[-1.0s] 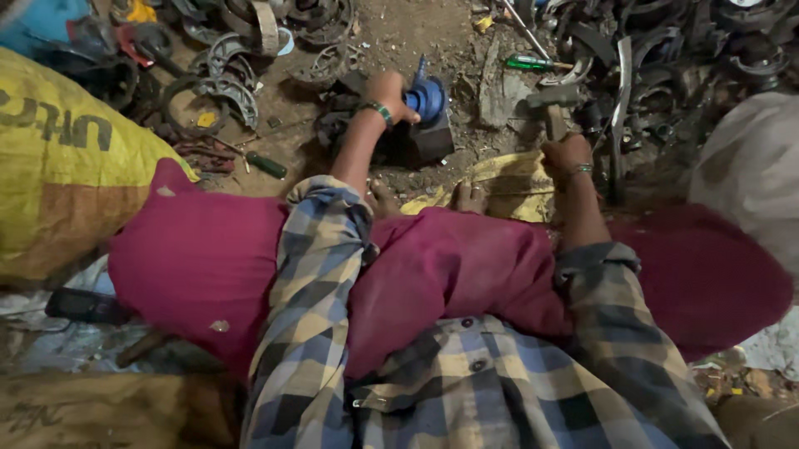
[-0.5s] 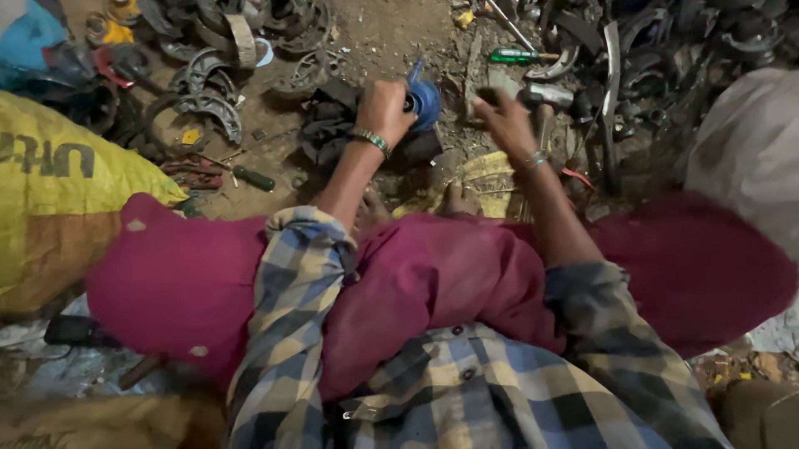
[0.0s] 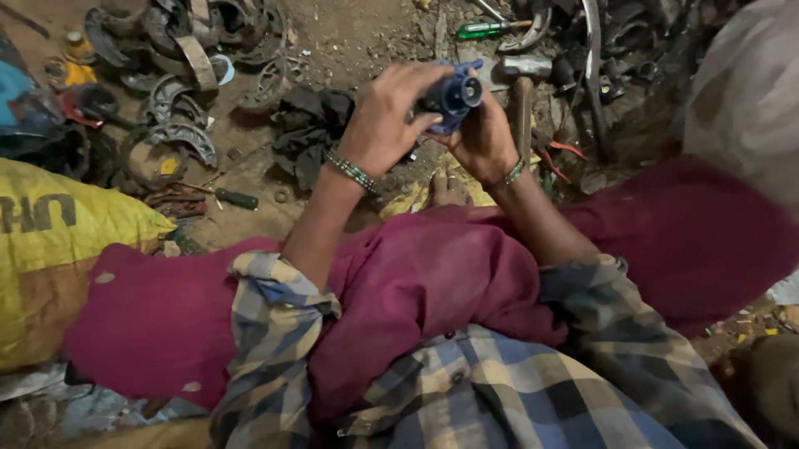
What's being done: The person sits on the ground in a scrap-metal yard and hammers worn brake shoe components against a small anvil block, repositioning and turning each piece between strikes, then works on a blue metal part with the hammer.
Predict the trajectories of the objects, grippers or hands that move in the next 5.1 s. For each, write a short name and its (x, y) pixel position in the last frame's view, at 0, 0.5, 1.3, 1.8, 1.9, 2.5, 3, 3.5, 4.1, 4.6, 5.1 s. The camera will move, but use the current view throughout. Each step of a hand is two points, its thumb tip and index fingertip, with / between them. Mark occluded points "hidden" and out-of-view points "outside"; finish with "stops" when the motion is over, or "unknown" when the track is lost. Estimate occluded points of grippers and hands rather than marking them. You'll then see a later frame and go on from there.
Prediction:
blue round metal part: (452, 96) (452, 100) (423, 89) (310, 47) (311, 51) (340, 63) (359, 61) (445, 64) (434, 89) stops
wooden-handled hammer: (524, 94) (524, 94) (524, 94) (524, 94) (524, 94) (524, 94) (524, 94) (524, 94) (524, 94) (524, 93) (526, 69)
hexagonal metal anvil block: hidden hidden hidden (381, 104) (378, 100) (393, 118) (448, 94) stops
left hand: (433, 121)/(441, 73) (439, 126)/(439, 81) (441, 111)/(417, 52) (269, 27)/(309, 38) (267, 32)/(309, 44) (303, 41)/(332, 52) (329, 41)/(352, 64) (450, 48)/(425, 65) (437, 111)/(417, 77) (426, 111)/(419, 78) (417, 103)/(417, 80)
right hand: (477, 77)/(446, 77) (475, 76)/(441, 80) (483, 75)/(431, 75) (377, 156)/(358, 126) (369, 147)/(354, 115) (394, 122)/(370, 91) (536, 17)/outside (543, 107)/(549, 88) (512, 125)/(526, 121) (499, 112)/(501, 127) (502, 108)/(513, 112)

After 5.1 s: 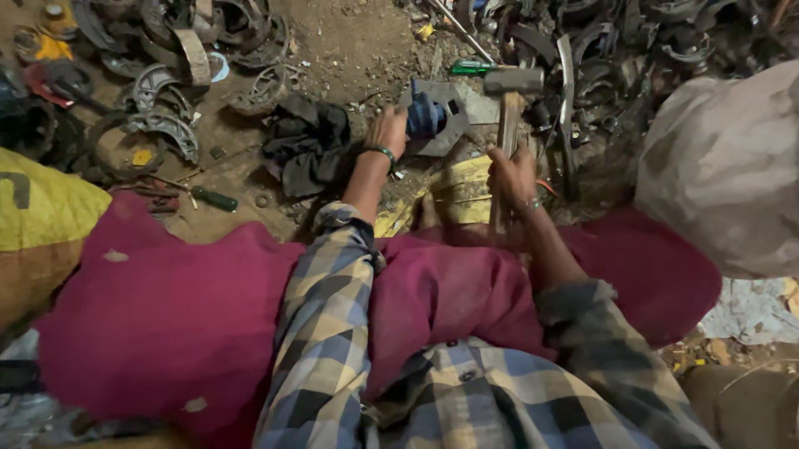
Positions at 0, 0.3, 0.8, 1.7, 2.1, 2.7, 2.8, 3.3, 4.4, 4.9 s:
blue round metal part: (423, 116) (424, 118) (431, 115) (429, 116) (430, 113) (426, 116) (428, 114) (448, 106) (428, 115) (426, 116)
wooden-handled hammer: (511, 109) (495, 87) (529, 56) (555, 56) (571, 18) (538, 39) outside (472, 90) (613, 37) (675, 23)
left hand: (404, 126)/(407, 105) (418, 134)/(411, 120) (419, 134)/(414, 120) (420, 133)/(412, 122) (417, 125)/(413, 122) (420, 134)/(409, 127) (418, 134)/(408, 126) (439, 131)/(432, 119) (424, 131)/(414, 116) (419, 132)/(409, 118)
right hand: (486, 141)/(494, 145) (468, 144)/(497, 119) (488, 125)/(531, 91) (501, 117)/(536, 102) (529, 108)/(568, 81) (512, 119)/(541, 93) (543, 94)/(588, 66) (479, 144)/(498, 116) (530, 96)/(570, 70) (583, 79)/(646, 49)

